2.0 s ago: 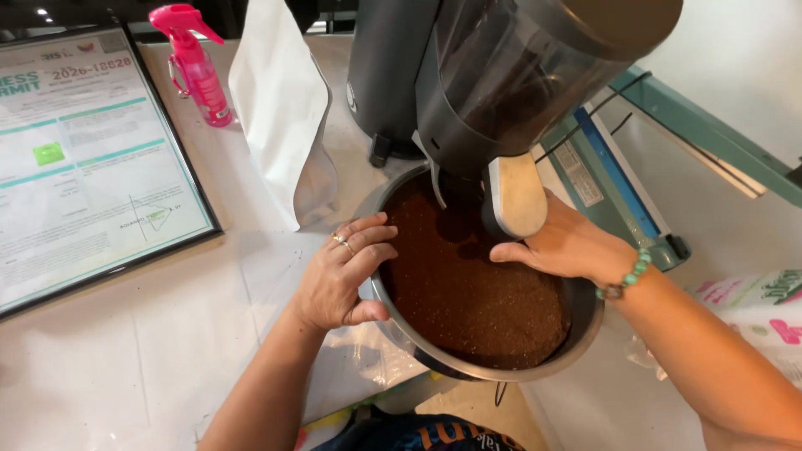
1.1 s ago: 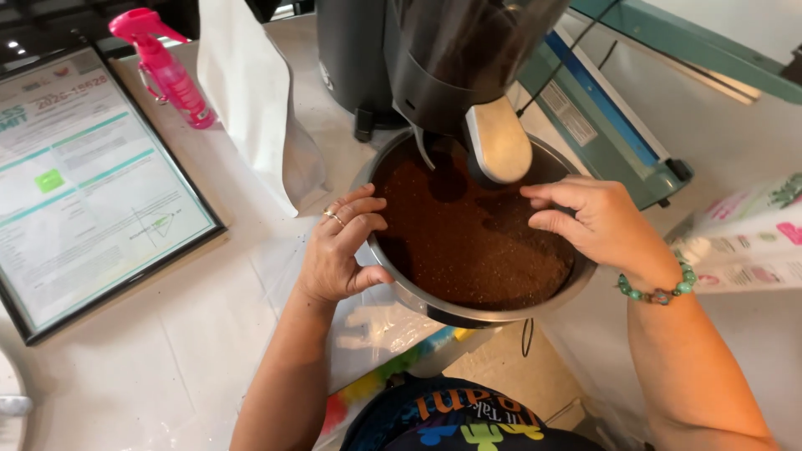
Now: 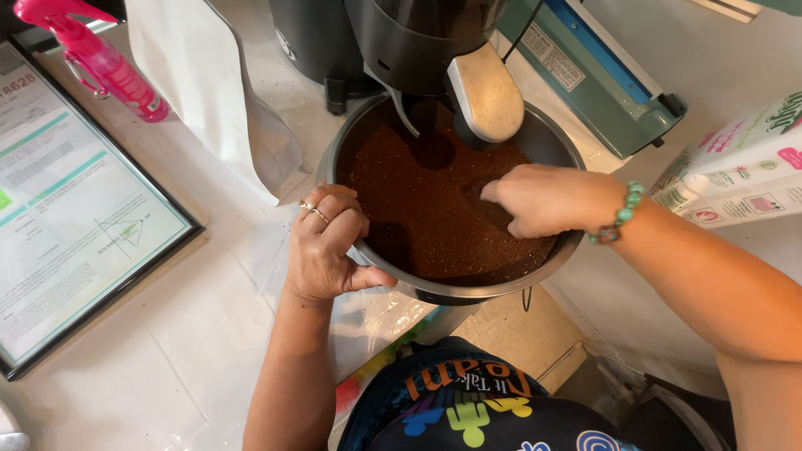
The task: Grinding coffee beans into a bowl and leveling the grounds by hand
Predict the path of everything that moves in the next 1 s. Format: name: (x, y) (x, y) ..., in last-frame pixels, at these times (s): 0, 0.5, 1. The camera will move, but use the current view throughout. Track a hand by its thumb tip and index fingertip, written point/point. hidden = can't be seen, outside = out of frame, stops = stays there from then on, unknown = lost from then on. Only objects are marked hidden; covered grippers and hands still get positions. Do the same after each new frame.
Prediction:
right hand: (518, 238)/(496, 205) (477, 209)/(461, 202) (484, 223)/(471, 217)

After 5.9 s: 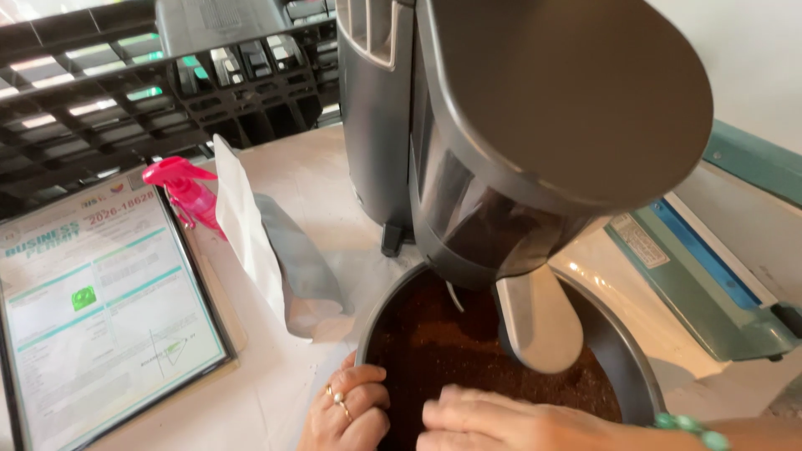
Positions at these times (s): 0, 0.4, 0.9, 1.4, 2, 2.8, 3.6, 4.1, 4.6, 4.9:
metal bowl of coffee grounds: (508, 373) (516, 402) (513, 433) (510, 432) (507, 432) (506, 426) (503, 429) stops
left hand: (376, 408)/(378, 426) outside/(389, 428) outside/(389, 438) outside/(389, 438) outside/(396, 430) outside/(400, 426) outside/(410, 405) outside/(411, 414) outside/(408, 416) outside/(406, 416)

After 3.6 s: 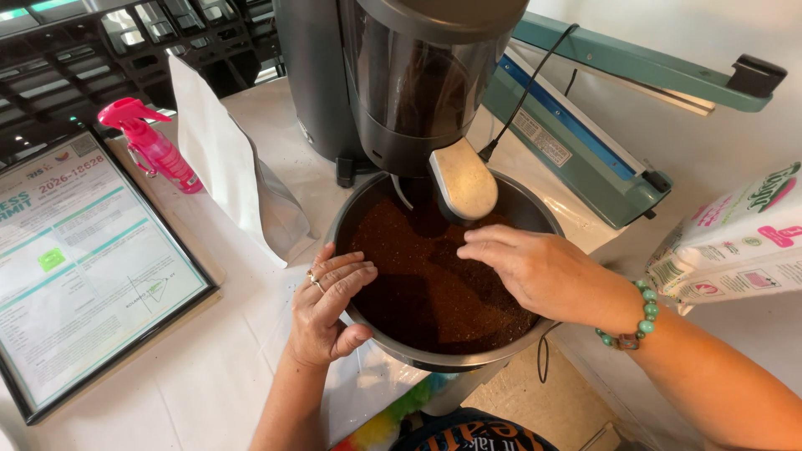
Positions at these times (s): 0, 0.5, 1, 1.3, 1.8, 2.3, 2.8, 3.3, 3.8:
left hand: (370, 344)/(376, 274) (367, 359)/(377, 279) (368, 362)/(376, 281) (364, 356)/(374, 282) (368, 357)/(377, 283) stops
right hand: (490, 261)/(469, 261) (508, 200)/(493, 190) (454, 140)/(442, 134) (449, 123)/(439, 116) (498, 146)/(500, 130) (487, 146)/(490, 132) (483, 125)/(478, 106) (484, 130)/(479, 113) (487, 141)/(476, 135)

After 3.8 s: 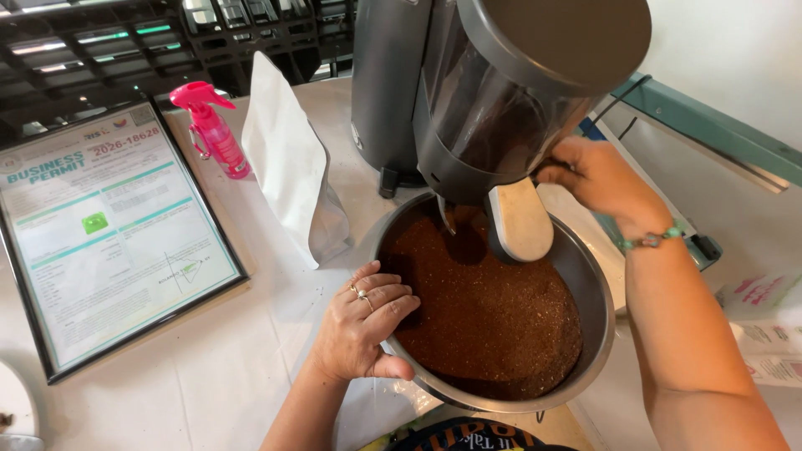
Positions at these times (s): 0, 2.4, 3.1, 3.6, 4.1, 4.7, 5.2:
left hand: (407, 379)/(417, 301) (402, 379)/(417, 304) (402, 375)/(417, 302) (404, 377)/(418, 303) (409, 386)/(420, 308) (417, 391)/(425, 308) (415, 390)/(421, 307)
right hand: (542, 171)/(532, 163) outside outside unknown

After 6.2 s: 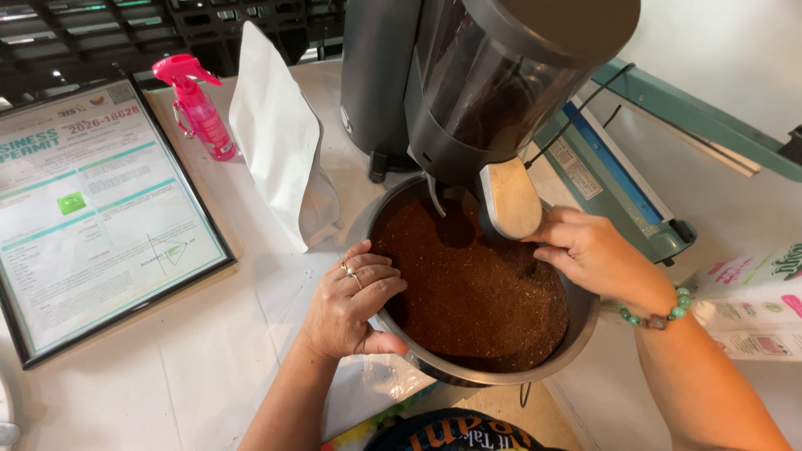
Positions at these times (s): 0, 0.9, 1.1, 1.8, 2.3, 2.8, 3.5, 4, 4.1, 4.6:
metal bowl of coffee grounds: (481, 277) (475, 284) (476, 279) (474, 260) (477, 280) (462, 269) (483, 268) (492, 264) (494, 263) (497, 271)
left hand: (406, 359)/(405, 287) (394, 346)/(401, 281) (396, 344)/(404, 276) (397, 280)/(405, 278) (394, 343)/(405, 280) (393, 345)/(404, 275) (406, 345)/(406, 276) (417, 350)/(420, 288) (411, 330)/(420, 275) (389, 257)/(389, 266)
right hand: (529, 245)/(529, 249) (535, 249)/(525, 235) (534, 250)/(525, 234) (524, 255)/(513, 243) (526, 259)/(520, 241) (537, 234)/(528, 213) (572, 272)/(570, 238) (552, 235)/(539, 208) (548, 228)/(541, 224) (572, 226)/(533, 191)

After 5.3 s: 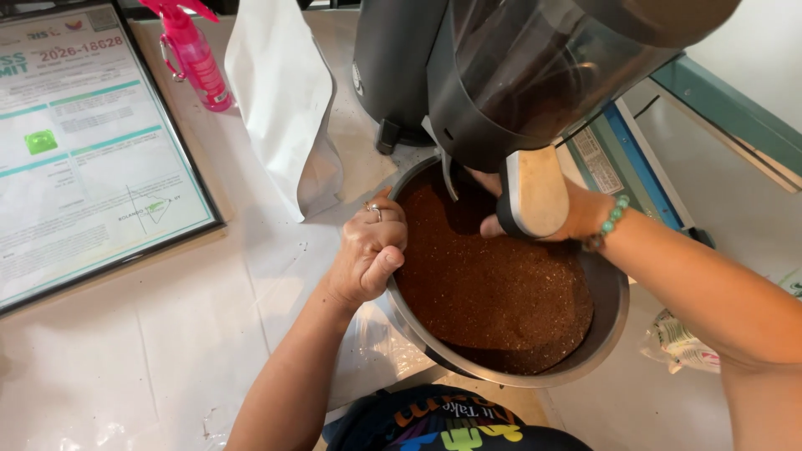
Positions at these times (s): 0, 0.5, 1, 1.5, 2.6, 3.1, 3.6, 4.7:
left hand: (392, 257)/(389, 258) (397, 260)/(399, 259) (392, 249)/(391, 255) (390, 243)/(389, 252) (266, 330)/(273, 263) (348, 437)/(338, 422) (408, 368)/(413, 329) (422, 258)/(420, 217)
right hand: (489, 258)/(462, 182) (499, 270)/(460, 220) (546, 261)/(524, 242) (528, 271)/(506, 240) (652, 306)/(662, 254) (515, 449)/(505, 431) (645, 314)/(627, 279) (530, 267)/(527, 235)

